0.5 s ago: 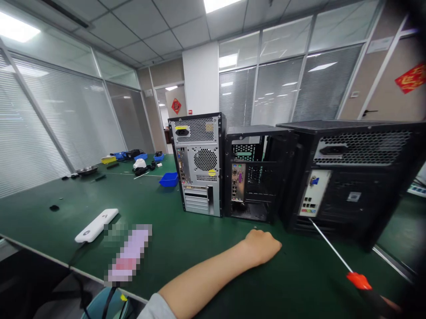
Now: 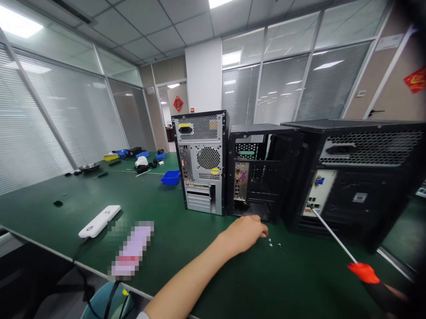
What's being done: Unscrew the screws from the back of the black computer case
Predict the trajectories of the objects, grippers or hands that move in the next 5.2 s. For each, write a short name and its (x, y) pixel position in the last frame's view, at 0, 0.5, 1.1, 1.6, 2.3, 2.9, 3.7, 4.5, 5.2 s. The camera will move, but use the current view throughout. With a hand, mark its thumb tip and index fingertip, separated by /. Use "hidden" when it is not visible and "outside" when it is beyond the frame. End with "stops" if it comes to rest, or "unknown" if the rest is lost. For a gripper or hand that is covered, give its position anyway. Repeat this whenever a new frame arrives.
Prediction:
orange and black screwdriver: hidden (291, 232) (253, 231) (250, 233) (249, 235) (237, 231) (189, 229) (184, 227) (178, 223)
small silver screw: hidden hidden (209, 201) (206, 204) (204, 206) (200, 199) (187, 201) (185, 202) hidden
left hand: (264, 235)/(267, 238) (231, 209)/(229, 206) (204, 201)/(204, 201) (204, 202)/(203, 201) (205, 206)/(200, 204) (192, 199)/(192, 190) (180, 198)/(180, 205) (186, 208)/(182, 219) (177, 237)/(165, 231)

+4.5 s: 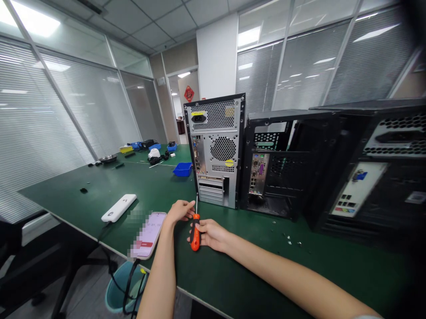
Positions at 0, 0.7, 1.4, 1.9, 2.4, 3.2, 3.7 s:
orange and black screwdriver: (196, 219) (190, 215) (189, 214) (190, 212) stops
left hand: (199, 200)/(194, 211) (189, 228)/(178, 221) (185, 229)/(181, 223) (189, 226)/(185, 218) (184, 231)/(185, 217) (185, 227)/(182, 229) (187, 228)/(182, 224)
right hand: (192, 224)/(194, 226) (186, 217)/(187, 222) (183, 217)/(190, 222) (184, 214)/(193, 220) (185, 217)/(188, 220) (186, 219)/(187, 219) (188, 218)/(190, 220)

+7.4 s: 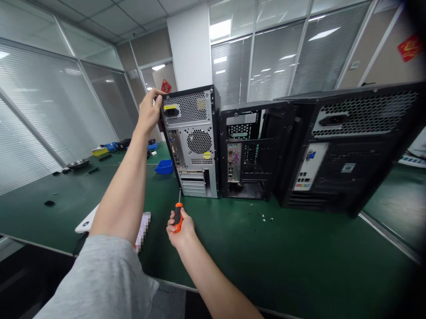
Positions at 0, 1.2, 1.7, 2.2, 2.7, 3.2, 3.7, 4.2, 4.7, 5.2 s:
left hand: (163, 93)/(165, 96) (158, 126)/(156, 120) (170, 224)/(164, 219) (172, 220)/(165, 214) (173, 221)/(166, 213) (173, 226)/(170, 211) (166, 230)/(170, 212) (163, 231)/(175, 213) (169, 228)/(164, 213) (173, 221)/(164, 215)
right hand: (181, 209)/(175, 211) (176, 204)/(174, 208) (174, 203)/(169, 211) unknown

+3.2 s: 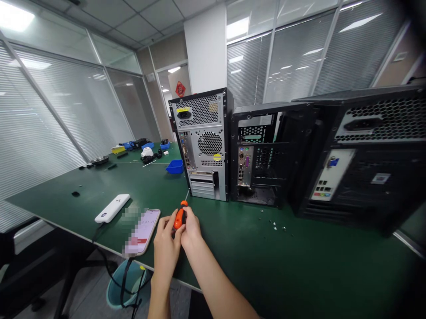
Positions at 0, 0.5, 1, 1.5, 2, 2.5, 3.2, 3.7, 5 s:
left hand: (181, 224)/(178, 210) (174, 227)/(178, 211) (172, 229)/(184, 212) (177, 226)/(173, 211) (181, 220)/(173, 213) (180, 221)/(174, 209) (173, 223)/(176, 209) (171, 224)/(182, 211) (173, 225)/(188, 221)

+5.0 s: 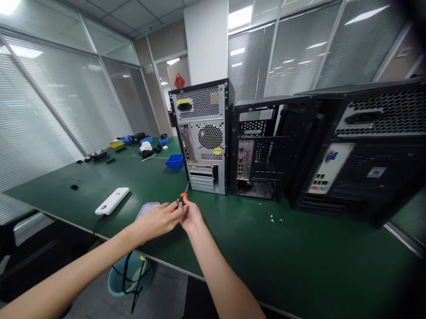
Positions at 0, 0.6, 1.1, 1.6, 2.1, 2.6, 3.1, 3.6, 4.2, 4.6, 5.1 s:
left hand: (174, 215)/(187, 213) (174, 207)/(176, 216) (174, 207)/(178, 206) (172, 202)/(180, 201) (172, 202)/(180, 202) (172, 201)/(178, 203) (176, 199)/(178, 202) (177, 199)/(184, 198) (180, 200)/(185, 202) (185, 201)/(182, 205) (183, 207)/(180, 205)
right hand: (184, 195)/(179, 196) (180, 198)/(177, 201) (187, 195)/(188, 195) (206, 189)/(214, 176) (215, 173)/(211, 165) (212, 85)/(211, 78) (218, 86)/(213, 86) stops

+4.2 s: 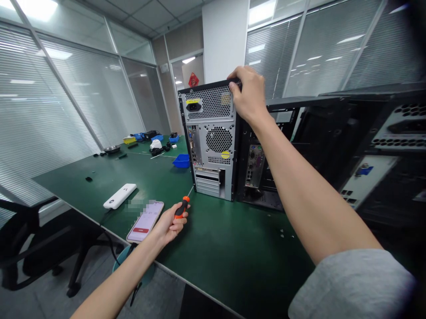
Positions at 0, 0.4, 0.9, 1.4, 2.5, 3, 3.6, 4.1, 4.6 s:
left hand: (182, 203)/(187, 206) (186, 206)/(183, 209) (185, 211)/(181, 209) (183, 213)/(180, 208) (183, 209)/(174, 198) (177, 208)/(176, 207) (180, 212)/(181, 209) (182, 212)/(180, 207) (180, 213)/(180, 205)

